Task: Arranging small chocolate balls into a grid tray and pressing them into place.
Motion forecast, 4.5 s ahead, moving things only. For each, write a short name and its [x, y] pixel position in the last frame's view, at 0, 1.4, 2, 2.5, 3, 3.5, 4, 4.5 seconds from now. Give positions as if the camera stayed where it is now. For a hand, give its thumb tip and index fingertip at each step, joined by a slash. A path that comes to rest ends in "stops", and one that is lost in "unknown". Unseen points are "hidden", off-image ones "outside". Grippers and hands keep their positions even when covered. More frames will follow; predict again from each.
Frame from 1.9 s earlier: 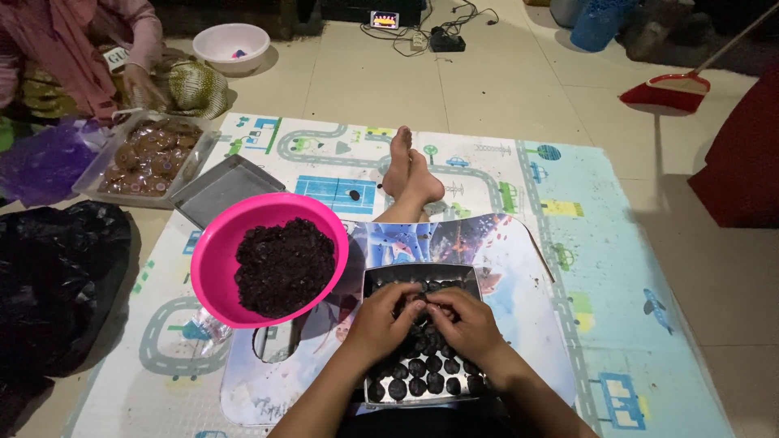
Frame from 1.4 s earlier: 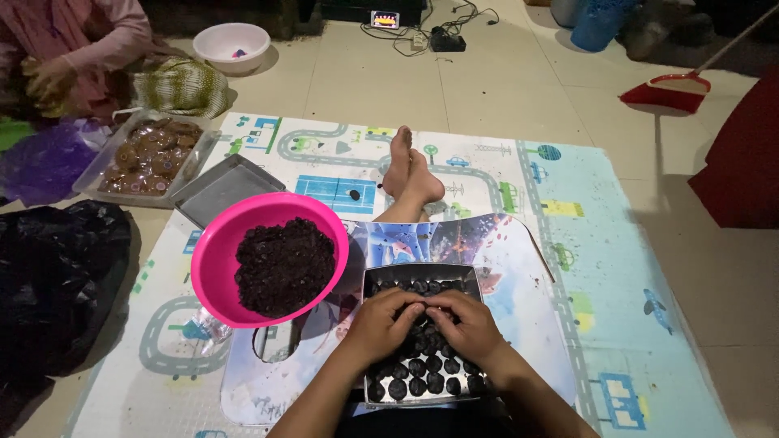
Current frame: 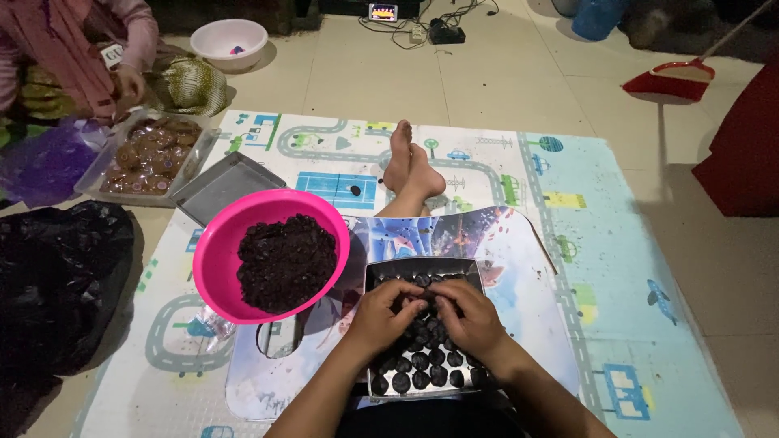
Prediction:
small dark chocolate ball: [427, 296] [432, 302] [431, 311] [435, 304] stops
left hand: [419, 307]/[418, 296] [426, 312]/[429, 299] [427, 321]/[424, 314] [428, 315]/[424, 309] [428, 316]/[434, 294] stops
right hand: [440, 304]/[435, 288] [444, 306]/[439, 294] [436, 314]/[434, 305] [445, 305]/[440, 290] [445, 307]/[442, 291] [443, 309]/[436, 295] stops

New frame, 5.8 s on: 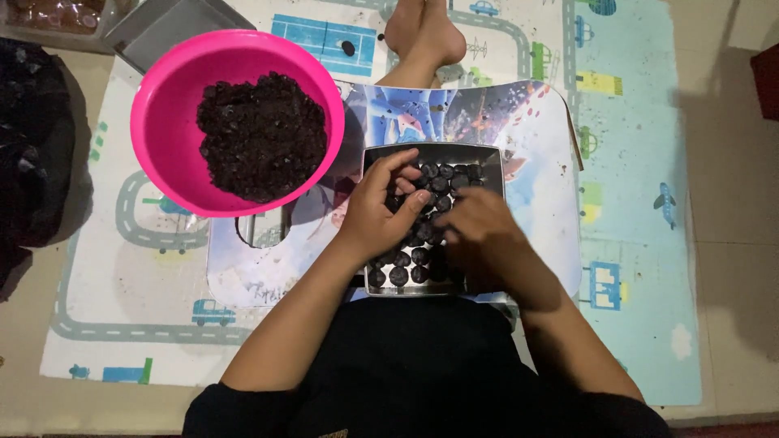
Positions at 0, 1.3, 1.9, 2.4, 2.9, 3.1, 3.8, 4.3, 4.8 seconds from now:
left hand: [427, 192]/[416, 154] [271, 106]/[277, 81] [264, 142]/[264, 123] [271, 111]/[259, 87] [261, 107]/[258, 102] [259, 107]/[262, 87] [265, 95]/[266, 76] [268, 99]/[266, 81] [249, 98]/[270, 73]
right hand: [447, 232]/[441, 223] [409, 275]/[408, 265] [406, 275]/[408, 269] [407, 275]/[407, 268] [411, 278]/[410, 268] stops

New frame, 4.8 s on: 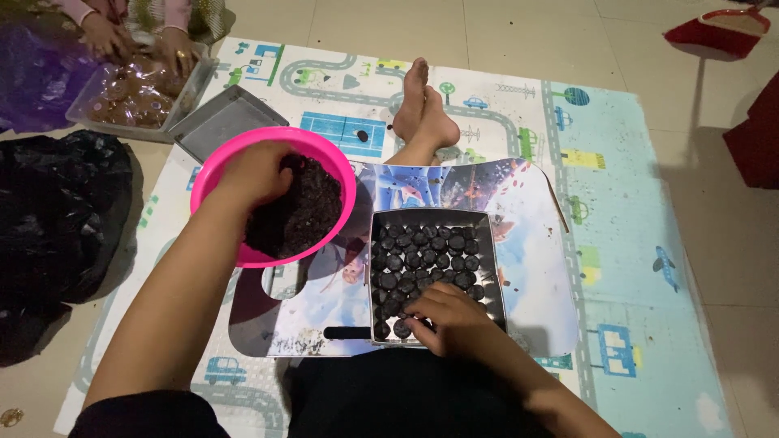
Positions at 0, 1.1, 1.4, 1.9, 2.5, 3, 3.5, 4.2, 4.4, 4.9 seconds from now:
left hand: [281, 175]/[299, 157] [287, 183]/[285, 166] [285, 185]/[284, 172] [264, 189]/[267, 174] [271, 197]/[274, 173] [271, 187]/[268, 169] [273, 191]/[271, 184] [274, 167]/[283, 158] [269, 190]/[283, 176] [273, 174]/[290, 158]

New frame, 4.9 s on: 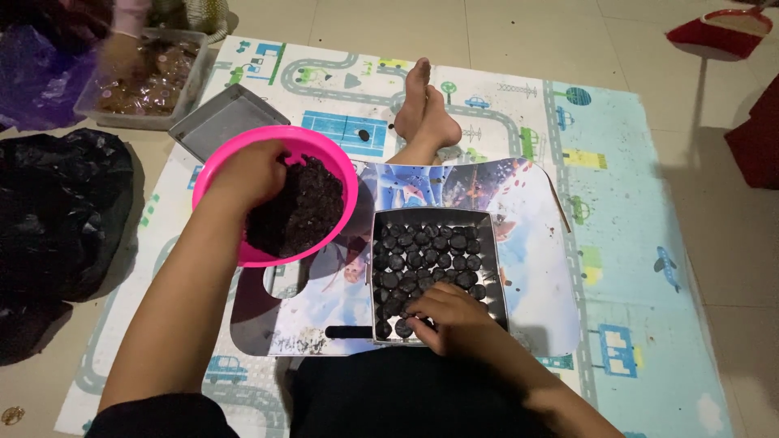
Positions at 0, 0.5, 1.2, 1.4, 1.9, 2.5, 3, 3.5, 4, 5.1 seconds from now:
small dark chocolate ball: hidden hidden hidden [463, 286] [453, 280] stops
left hand: [274, 172]/[290, 157] [284, 173]/[290, 167] [447, 289]/[456, 267] [452, 286]/[458, 276] [445, 275]/[447, 272] [446, 279]/[442, 280] [449, 279]/[445, 279] [449, 281]/[440, 280] [446, 276]/[443, 279] [451, 285]/[440, 280]
right hand: [413, 323]/[411, 315] [413, 323]/[412, 315] [446, 307]/[441, 288] [455, 298]/[456, 284] [441, 289]/[443, 275] [446, 290]/[442, 283] [445, 289]/[450, 292] [458, 279]/[447, 280] [457, 279]/[454, 287] [459, 275]/[453, 277]

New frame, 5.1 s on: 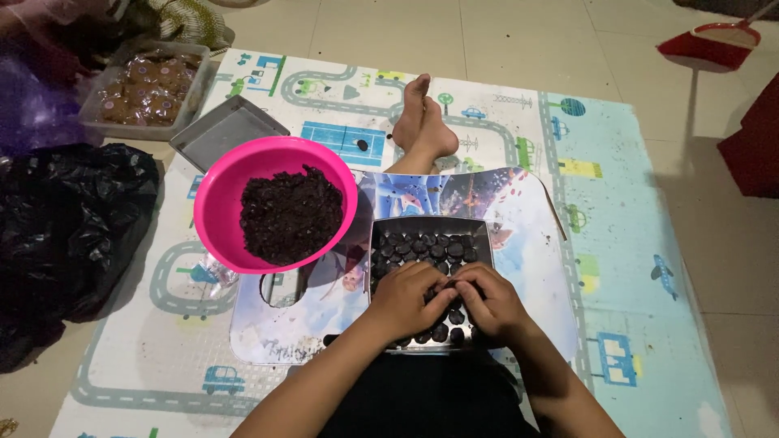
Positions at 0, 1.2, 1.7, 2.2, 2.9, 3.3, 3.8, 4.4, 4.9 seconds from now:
small dark chocolate ball: [449, 283] [449, 283] [452, 283] [455, 283] [453, 281] [455, 278] [455, 279] [392, 320] hidden
left hand: [451, 294]/[440, 289] [446, 284]/[442, 282] [450, 292]/[457, 274] [449, 295]/[459, 271] [445, 288]/[452, 270] [445, 286]/[452, 268] [415, 275]/[409, 243] [288, 257]/[279, 242] [282, 255]/[281, 242]
right hand: [459, 284]/[453, 286] [454, 291]/[450, 284] [455, 287]/[454, 280] [463, 286]/[463, 263] [459, 287]/[457, 271] [461, 289]/[463, 265] [453, 286]/[450, 267] [399, 321]/[396, 315] [404, 319]/[406, 319]

